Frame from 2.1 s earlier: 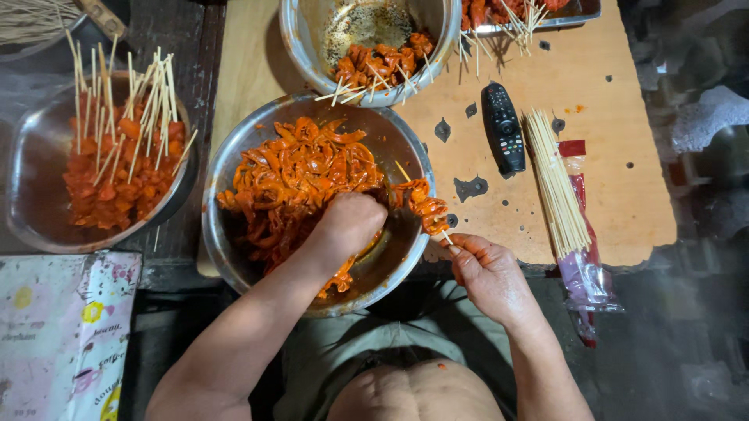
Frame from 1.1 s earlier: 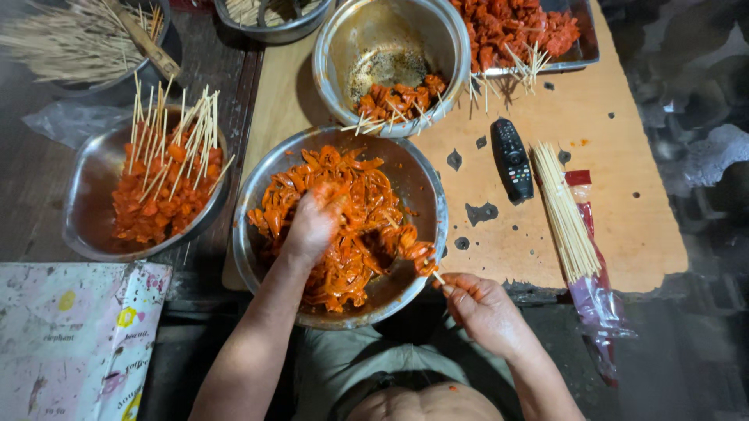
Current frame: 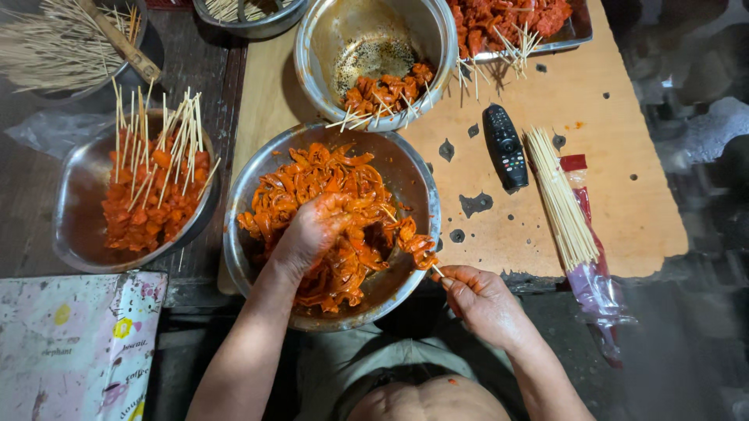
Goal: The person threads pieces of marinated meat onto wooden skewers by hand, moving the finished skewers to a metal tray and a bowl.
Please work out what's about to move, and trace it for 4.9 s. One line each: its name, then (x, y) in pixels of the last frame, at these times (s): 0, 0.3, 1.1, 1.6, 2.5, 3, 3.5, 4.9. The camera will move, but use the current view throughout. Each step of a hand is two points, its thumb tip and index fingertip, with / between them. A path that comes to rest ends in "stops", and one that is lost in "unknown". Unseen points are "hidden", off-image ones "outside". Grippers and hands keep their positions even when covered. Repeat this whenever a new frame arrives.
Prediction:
wooden skewer threaded with marinated meat: (413, 242) (418, 236) (410, 233) (424, 230) (397, 250) (387, 255) (393, 254) (403, 250)
heap of marinated meat strips: (318, 216) (329, 221) (323, 226) (335, 226) (334, 217) (331, 218) (332, 220) (335, 224)
left hand: (348, 218)/(358, 204) (321, 218)/(325, 189) (319, 225)/(307, 188) (353, 171)/(347, 142) (318, 248)/(317, 237) (293, 216)/(297, 205) (265, 234)/(256, 235) (320, 207)/(321, 178)
right hand: (448, 283)/(433, 279) (449, 278)/(435, 275) (443, 275)/(429, 274) (455, 271)/(440, 267) (432, 289)/(418, 289) (421, 296)/(406, 295) (428, 295)/(414, 294) (435, 293)/(422, 291)

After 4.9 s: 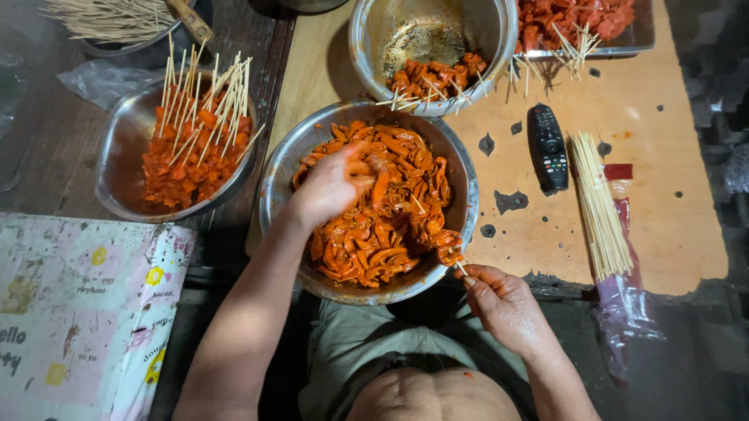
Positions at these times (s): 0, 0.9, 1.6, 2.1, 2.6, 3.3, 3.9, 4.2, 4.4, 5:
wooden skewer threaded with marinated meat: (440, 237) (435, 238) (434, 240) (426, 245) (423, 248) (429, 243) (413, 250) (414, 250) (412, 249) (415, 240)
left hand: (363, 185)/(367, 158) (325, 219)/(319, 213) (356, 227)/(356, 218) (353, 218)/(354, 207) (350, 210)/(352, 195) (358, 231)/(363, 226) (378, 210)/(393, 199) (377, 215)/(395, 204) (378, 217)/(395, 206) (372, 221)/(369, 206)
right hand: (469, 283)/(455, 280) (465, 282)/(451, 284) (466, 286)/(451, 283) (459, 289)/(444, 286) (456, 292)/(441, 289) (462, 287)/(448, 285) (447, 294)/(430, 292) (449, 293)/(431, 292) (447, 292)/(429, 291) (442, 278)/(425, 281)

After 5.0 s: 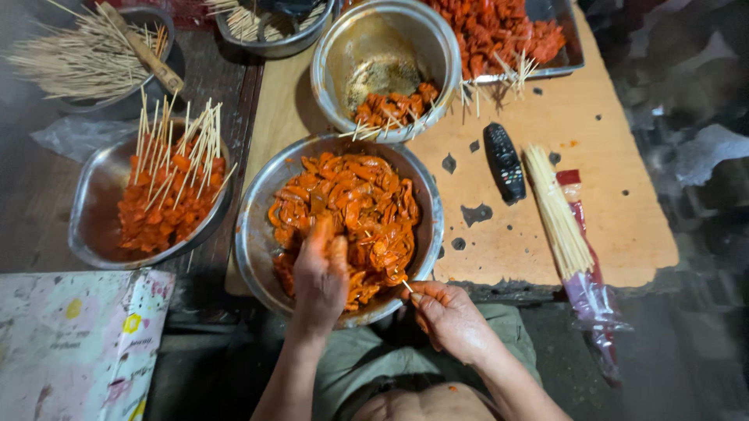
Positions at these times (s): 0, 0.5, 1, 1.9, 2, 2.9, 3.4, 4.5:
wooden skewer threaded with marinated meat: (387, 260) (387, 261) (381, 268) (388, 270) (389, 272) (376, 276) (371, 263) (365, 266)
left hand: (342, 245)/(339, 231) (350, 229)/(354, 224) (336, 222)/(340, 211) (339, 235)/(357, 221) (337, 238)/(359, 225) (339, 254)/(353, 237) (318, 227)/(313, 208) (353, 245)/(359, 227)
right hand: (415, 294)/(400, 298) (410, 299)/(397, 296) (408, 304)/(394, 298) (418, 309)/(403, 304) (421, 311)/(405, 306) (409, 312)/(392, 309) (400, 301)/(386, 300) (405, 303)/(398, 300)

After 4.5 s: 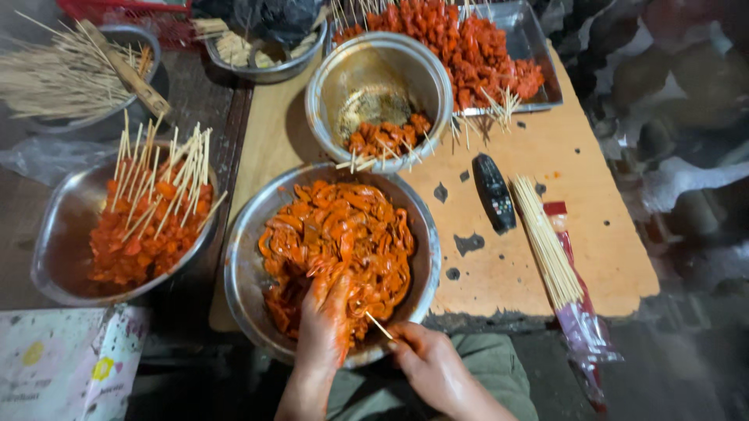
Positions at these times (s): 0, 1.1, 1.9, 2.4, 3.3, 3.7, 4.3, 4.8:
wooden skewer threaded with marinated meat: (355, 299) (387, 127) hidden hidden hidden hidden hidden hidden
bare wooden skewer: hidden hidden hidden hidden hidden hidden (465, 296) (413, 318)
heap of marinated meat strips: (338, 250) (338, 250) (345, 250) (352, 241) (346, 239) (342, 238) (348, 253) (347, 256)
left hand: (343, 279)/(348, 260) (279, 233)/(273, 215) (344, 291)/(349, 251) (354, 301)/(344, 271) (349, 304)/(340, 265) (350, 298)/(341, 260) (330, 277)/(325, 266) (323, 236)/(321, 231)
right hand: (396, 339)/(388, 335) (425, 132)/(426, 127) (526, 281)/(530, 267) (537, 188)/(543, 185) (511, 147)/(522, 156) (525, 88)/(535, 90) (478, 227)/(465, 232) (435, 368)/(421, 363)

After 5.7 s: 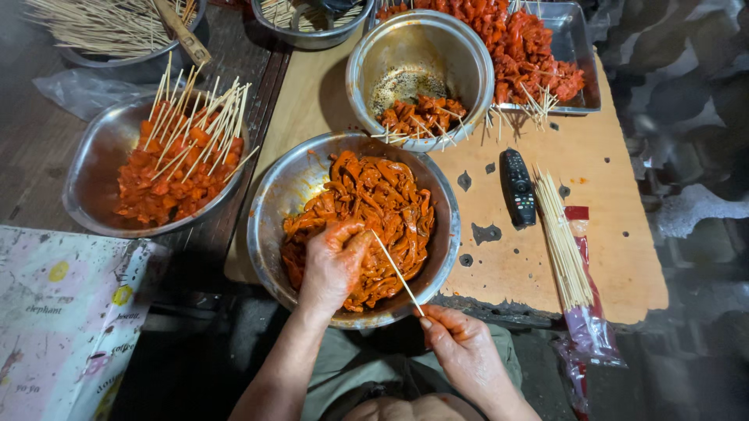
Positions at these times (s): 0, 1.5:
bare wooden skewer: (398, 274) (416, 272)
left hand: (368, 238)/(368, 229) (316, 224)/(314, 222)
right hand: (427, 326)/(417, 315) (441, 317)/(433, 310)

